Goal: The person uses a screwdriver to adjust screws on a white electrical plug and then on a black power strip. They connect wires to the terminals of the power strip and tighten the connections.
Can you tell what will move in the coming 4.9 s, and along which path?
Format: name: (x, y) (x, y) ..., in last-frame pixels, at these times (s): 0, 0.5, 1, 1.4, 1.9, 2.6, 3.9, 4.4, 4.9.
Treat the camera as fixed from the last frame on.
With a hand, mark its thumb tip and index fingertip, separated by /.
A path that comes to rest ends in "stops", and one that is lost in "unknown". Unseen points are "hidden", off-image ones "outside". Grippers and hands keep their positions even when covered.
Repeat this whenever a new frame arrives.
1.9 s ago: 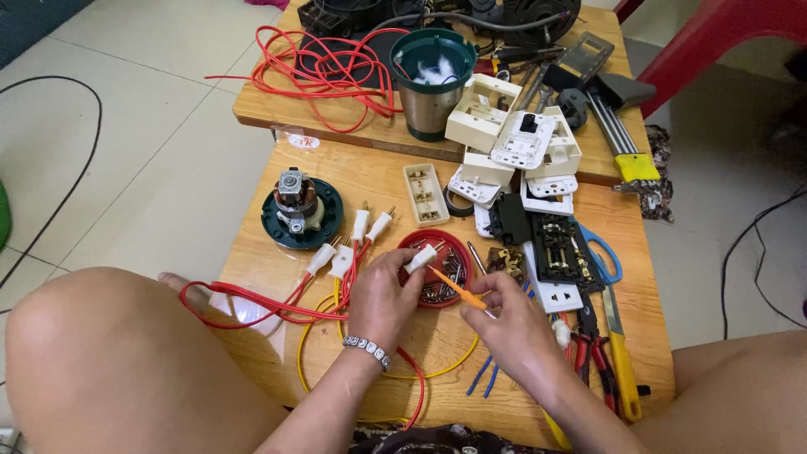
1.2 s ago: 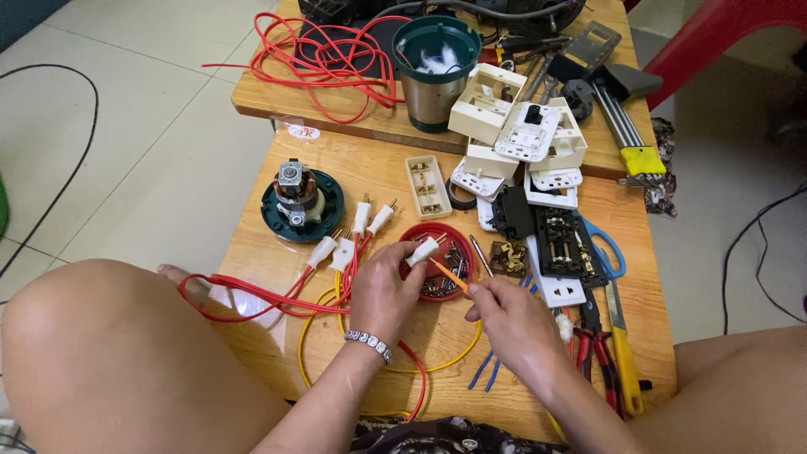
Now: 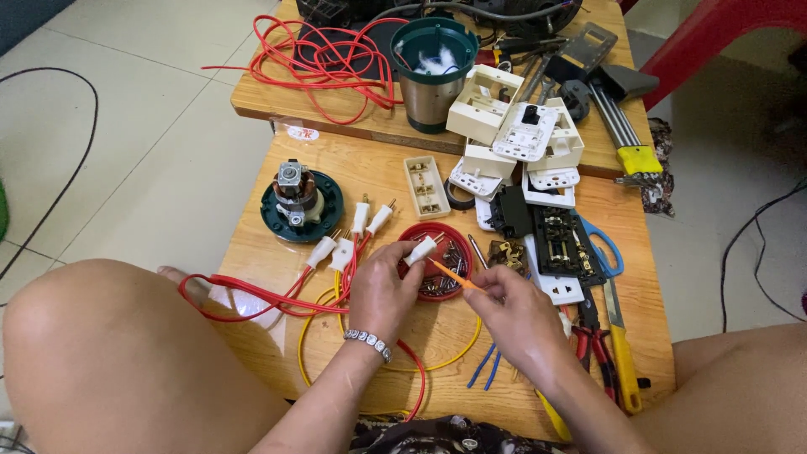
orange tester screwdriver: (463, 282) (463, 280) (463, 283) (468, 285) (465, 283) (463, 285) (456, 282) (471, 296) (473, 296)
right hand: (472, 295)/(476, 290) (470, 296)/(471, 293) (469, 299)/(473, 297) (469, 301)/(471, 285) (470, 294)/(470, 290) (464, 294)/(464, 274) (456, 295)/(451, 270) (468, 285)/(448, 267) (473, 283)/(458, 271)

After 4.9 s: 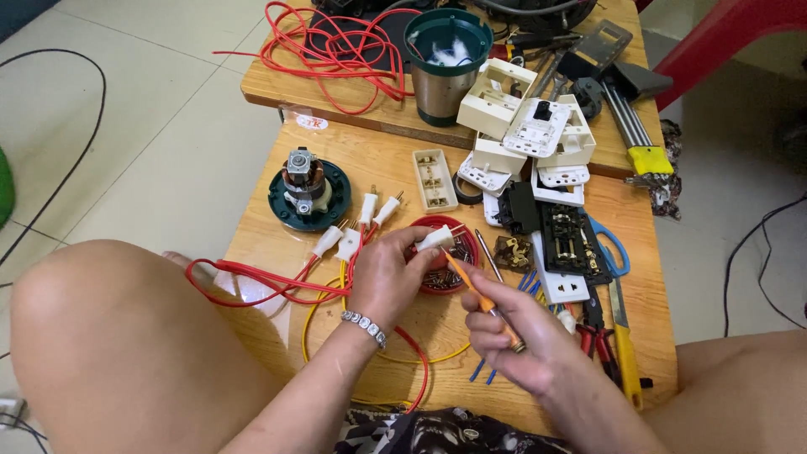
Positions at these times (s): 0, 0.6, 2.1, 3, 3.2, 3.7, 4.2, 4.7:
orange tester screwdriver: (478, 293) (467, 288) (492, 253) (453, 266) (453, 267) (455, 266) (455, 268) (453, 254)
white plug with red cord: (436, 240) (434, 242) (444, 253) (423, 232) (425, 234) (430, 237) (434, 242) (428, 225)
left hand: (434, 255)/(423, 235) (429, 258)/(422, 238) (447, 266)/(441, 252) (427, 250)/(416, 239) (425, 251)/(416, 239) (433, 257)/(425, 234) (428, 259)/(426, 238) (416, 252)/(417, 219)
right hand: (480, 280)/(464, 267) (462, 285)/(452, 270) (473, 257)/(480, 242) (459, 286)/(456, 260) (460, 287)/(456, 263) (466, 279)/(463, 265) (465, 278)/(460, 268) (463, 265)/(457, 254)

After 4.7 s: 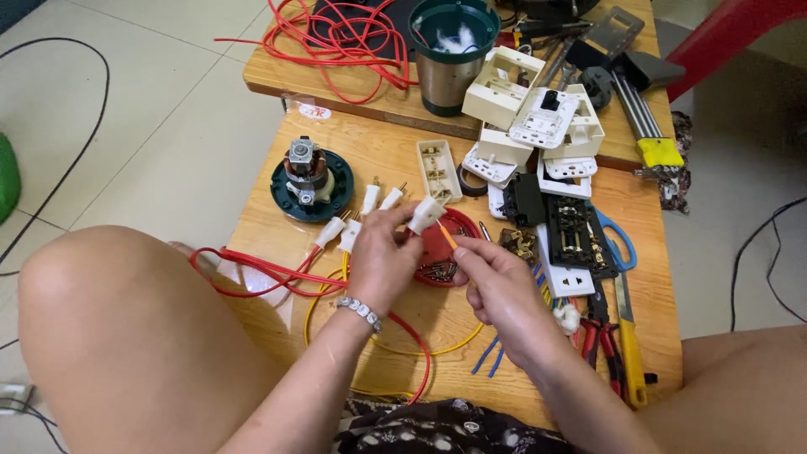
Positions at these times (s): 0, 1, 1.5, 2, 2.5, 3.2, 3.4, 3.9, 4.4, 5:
orange tester screwdriver: (451, 242) (454, 247) (477, 244) (501, 257) (503, 256) (466, 258) (456, 260) (459, 263) (483, 251) (543, 219)
white plug with red cord: (426, 214) (379, 181) stops
left hand: (415, 241)/(415, 209) (386, 229)/(383, 190) (379, 235)/(382, 223) (394, 230)/(398, 219) (410, 235)/(401, 236) (408, 238)/(407, 236) (407, 239)/(407, 237) (406, 239)/(407, 237) (408, 240)/(408, 227) (409, 235)/(412, 225)
right hand: (462, 253)/(456, 242) (465, 261)/(459, 252) (489, 253)/(484, 247) (481, 265)/(481, 259) (484, 262)/(492, 246) (465, 266)/(451, 250) (457, 266)/(445, 249) (463, 274)/(451, 259) (488, 266)/(489, 258) (525, 223)/(547, 214)

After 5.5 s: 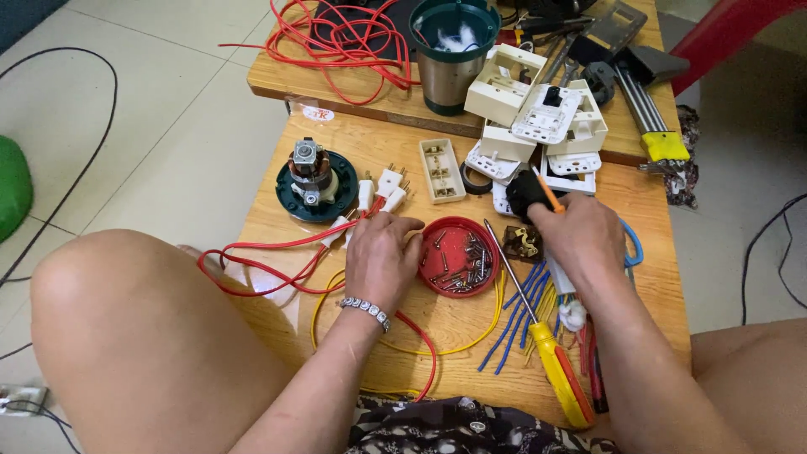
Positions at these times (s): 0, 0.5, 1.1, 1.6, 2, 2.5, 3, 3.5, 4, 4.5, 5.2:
orange tester screwdriver: (555, 203) (542, 209) (519, 239) (543, 286) (565, 269) (542, 258) (551, 263) (566, 257) (561, 257) (560, 266) (540, 277)
small black switch block: (526, 194) (494, 217) (449, 221) (420, 228) (408, 226) (407, 228) (425, 231) (439, 242) (436, 241) (444, 242) (491, 275)
large yellow and red screwdriver: (550, 353) (550, 353) (550, 353) (553, 350) (562, 340) (516, 320) (543, 322) (553, 319) (555, 322) (555, 324) (558, 337)
left hand: (417, 239)/(420, 227) (429, 235)/(427, 220) (446, 219)/(422, 197) (422, 219)/(392, 205) (413, 215)/(381, 204) (410, 214)/(381, 203) (432, 221)/(394, 202) (450, 236)/(415, 217) (440, 234)/(419, 222) (448, 238)/(422, 223) (475, 255)/(480, 257)
right hand: (539, 219)/(556, 218) (523, 219)/(518, 236) (497, 247)/(501, 245) (519, 315)/(534, 308) (542, 292)/(551, 290) (515, 278)/(527, 281) (535, 280)/(542, 279) (551, 276)/(557, 269) (548, 270)/(557, 257) (548, 283)/(561, 273) (514, 259)/(511, 262)

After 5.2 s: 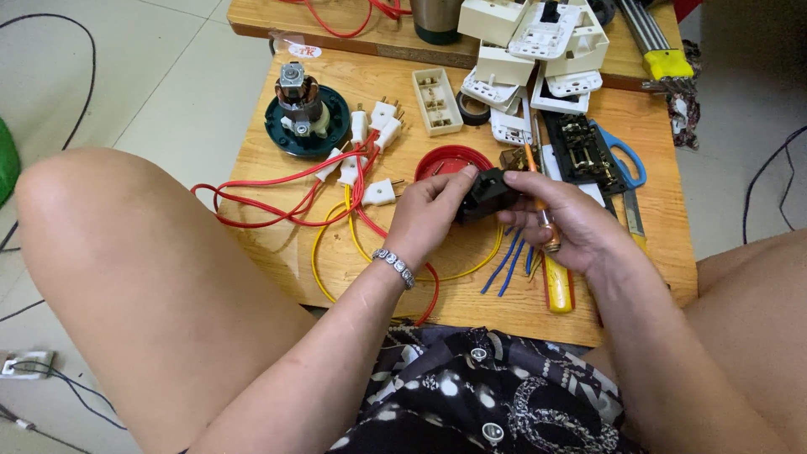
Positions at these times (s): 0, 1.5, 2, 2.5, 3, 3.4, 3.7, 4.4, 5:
orange tester screwdriver: (538, 195) (676, 152) (670, 152) (634, 138) (626, 142) (601, 144) (523, 152) (583, 168) (501, 180)
small black switch block: (487, 194) (652, 135) (646, 131) (652, 133) stops
black power strip base with brass terminals: (576, 148) (576, 148) (576, 148) (576, 148) (585, 146) (556, 147) (462, 165) (503, 163) (455, 140)
left hand: (469, 176)/(475, 183) (462, 180)/(461, 157) (453, 182)/(452, 158) (441, 180)/(444, 152) (439, 176)/(443, 149) (461, 166)/(465, 151) (461, 158)/(463, 164) (481, 161)/(473, 163) (444, 155)/(438, 151)
right hand: (511, 177)/(508, 186) (645, 164)/(656, 170) (634, 167)/(648, 152) (581, 138)/(616, 148) (572, 163)/(606, 160) (554, 151)/(577, 152) (479, 175)/(500, 145) (548, 166)/(558, 149) (498, 203)/(499, 179)

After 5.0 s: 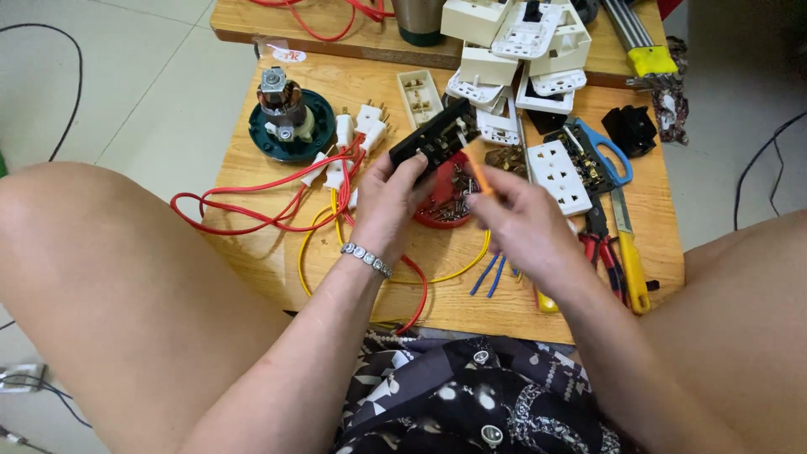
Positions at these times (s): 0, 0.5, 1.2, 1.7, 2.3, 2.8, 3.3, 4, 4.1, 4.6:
orange tester screwdriver: (482, 179) (461, 190) (461, 190) (461, 189) (465, 194) (468, 191) (462, 187) (464, 186) (466, 189) (460, 184)
left hand: (426, 155)/(421, 151) (425, 165)/(419, 143) (426, 167)/(420, 137) (427, 166)/(419, 138) (434, 169)/(428, 138) (429, 165)/(421, 136) (431, 165)/(422, 138) (431, 164)/(423, 143) (429, 161)/(420, 143) (405, 145)/(407, 150)
right hand: (478, 202)/(481, 178) (470, 206)/(461, 189) (469, 200)/(456, 187) (470, 199)/(456, 189) (464, 211)/(465, 190) (468, 211)/(469, 175) (474, 200)/(463, 183) (469, 204)/(470, 184) (465, 208)/(468, 182) (472, 197)/(465, 178)

